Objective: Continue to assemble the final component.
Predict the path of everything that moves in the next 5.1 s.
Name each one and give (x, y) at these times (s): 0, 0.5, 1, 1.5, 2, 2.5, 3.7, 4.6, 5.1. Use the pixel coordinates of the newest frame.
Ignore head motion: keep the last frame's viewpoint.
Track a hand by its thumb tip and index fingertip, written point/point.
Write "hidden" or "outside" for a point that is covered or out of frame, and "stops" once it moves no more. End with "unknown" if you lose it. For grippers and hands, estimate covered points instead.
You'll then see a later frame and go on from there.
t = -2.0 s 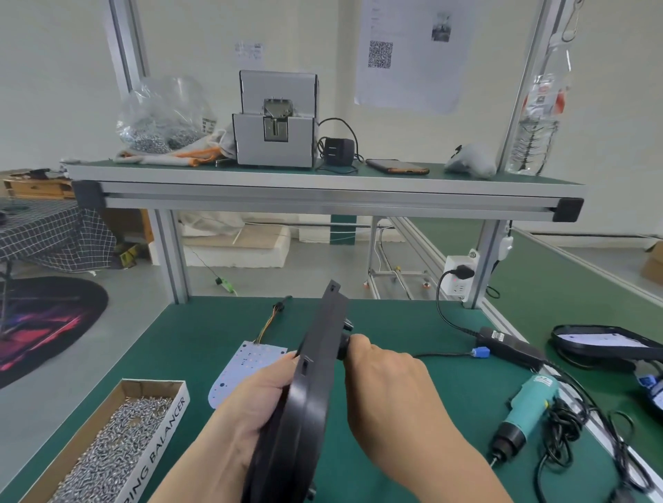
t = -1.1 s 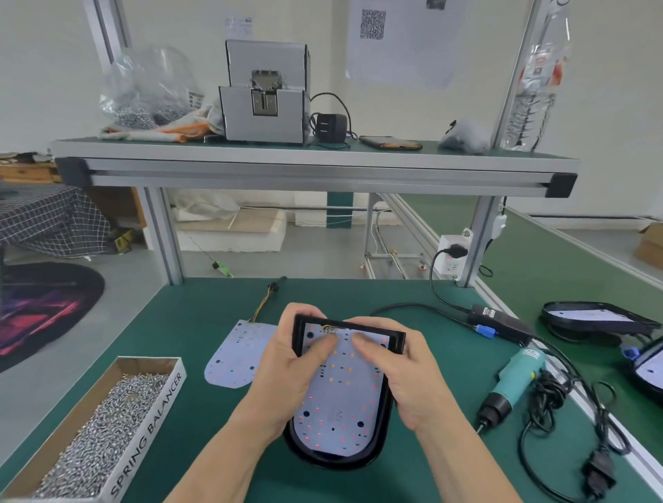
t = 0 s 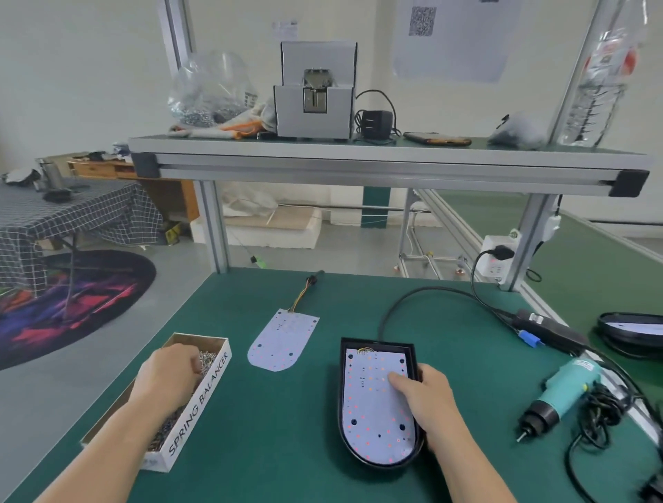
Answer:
teal electric screwdriver: (560, 395) (560, 395) (560, 395) (560, 395) (558, 389) (557, 384) (517, 313) (513, 306) (510, 291)
pinch of small silver screws: hidden (188, 357) (179, 336) hidden hidden hidden (396, 361) (395, 364) hidden
left hand: (188, 375)/(197, 376) (186, 361)/(189, 358) (182, 332)/(184, 324) (370, 362)/(372, 369) (364, 373)/(361, 383) (369, 375)/(374, 376) (392, 369)/(399, 368) (390, 370)/(396, 372) (346, 362)/(308, 376)
right hand: (392, 379)/(390, 377) (392, 379)/(392, 380) (392, 378)/(392, 378) (394, 380)/(396, 383) (513, 345)/(541, 355) (534, 387)/(562, 386) (491, 283)/(507, 294) (479, 281)/(491, 294) (480, 271)/(492, 288)

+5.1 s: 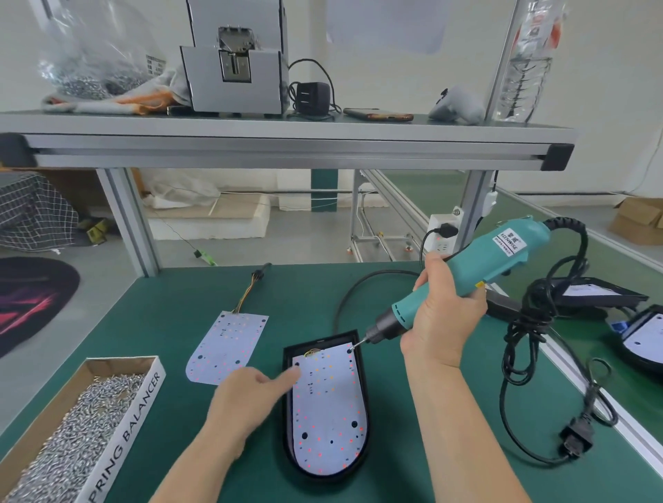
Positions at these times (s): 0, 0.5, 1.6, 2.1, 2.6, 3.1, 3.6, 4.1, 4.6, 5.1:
black lamp housing with LED board and cable: (326, 407) (344, 403) (346, 403) (345, 406) (348, 416) (348, 416) (348, 416) (348, 416) (349, 408) (344, 403)
teal electric screwdriver: (461, 275) (437, 282) (418, 288) (429, 286) (486, 343) (507, 381) (520, 386) (514, 370) (476, 354) (430, 356)
pinch of small silver screws: hidden hidden hidden hidden hidden (332, 424) (343, 428) (349, 418) hidden hidden
left hand: (298, 364)/(256, 389) (334, 371)/(313, 375) (335, 375)/(320, 379) (338, 373)/(317, 381) (273, 405)/(286, 392) (330, 415)/(342, 421) (339, 445)/(350, 429) (348, 435)/(356, 412) (337, 382)/(301, 413) (333, 400)/(318, 407)
right hand: (430, 255)/(442, 272) (410, 266)/(417, 276) (390, 282)/(399, 295) (394, 273)/(398, 284) (448, 300)/(456, 319) (452, 318)/(462, 343) (461, 321)/(469, 345) (469, 317)/(479, 338) (430, 320)/(436, 335) (390, 328)/(394, 342)

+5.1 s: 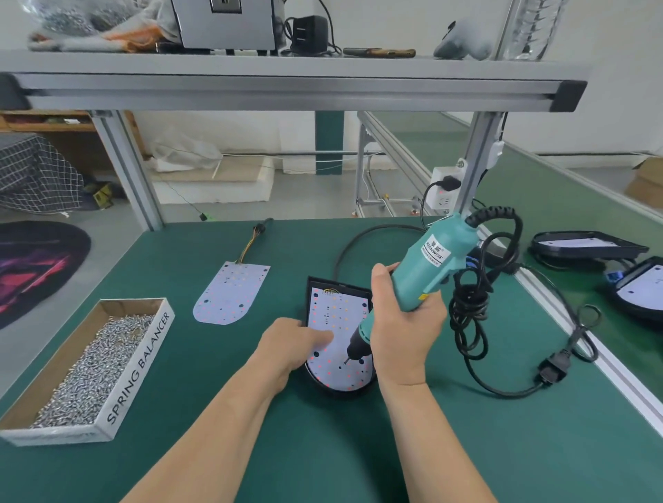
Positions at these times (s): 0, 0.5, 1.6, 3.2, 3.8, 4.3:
teal electric screwdriver: (414, 280) (409, 281) (455, 281) (464, 250) (424, 216) (375, 217)
left hand: (330, 337)/(317, 345) (331, 338)/(323, 344) (270, 337)/(283, 316) (328, 315)/(339, 311) (326, 310)/(296, 321) (327, 316)/(322, 314)
right hand: (381, 264)/(385, 276) (375, 269)/(379, 282) (420, 256)/(422, 274) (438, 222)/(439, 243) (399, 199)/(405, 216) (354, 205)/(360, 225)

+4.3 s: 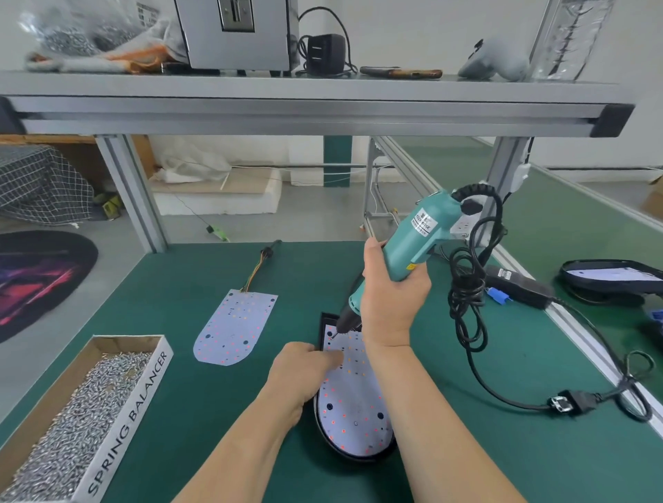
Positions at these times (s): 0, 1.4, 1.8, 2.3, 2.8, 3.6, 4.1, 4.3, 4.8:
black lamp housing with LED board and cable: (350, 389) (356, 384) (358, 384) (358, 381) (357, 380) (354, 385) (352, 369) (352, 375) (346, 372)
teal electric screwdriver: (399, 257) (456, 248) (514, 362) (557, 371) stops
left hand: (341, 361)/(334, 355) (340, 360)/(327, 359) (339, 332)/(315, 360) (267, 374)/(284, 350) (107, 371)/(138, 334) (342, 371)/(347, 375) (348, 364)/(353, 352) (340, 366)/(346, 368) (331, 368)/(337, 363)
right hand: (373, 240)/(379, 262) (421, 223)/(430, 239) (493, 327)/(520, 340) (452, 349)/(465, 332) (392, 364)/(398, 354) (454, 284)/(446, 258) (441, 273)/(433, 245) (429, 275)/(423, 271) (370, 333)/(370, 348)

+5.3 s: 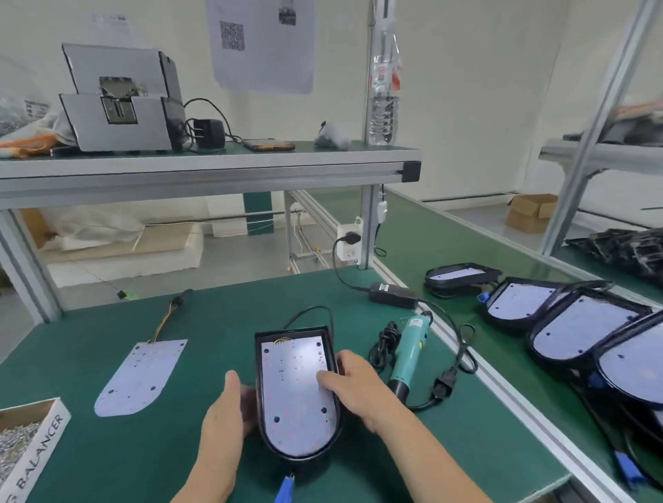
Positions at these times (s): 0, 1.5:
black lamp housing with LED board and cable: (296, 392) (522, 295)
left hand: (236, 371)/(264, 393) (261, 400)/(263, 408)
right hand: (320, 373)/(331, 374) (545, 290)/(587, 304)

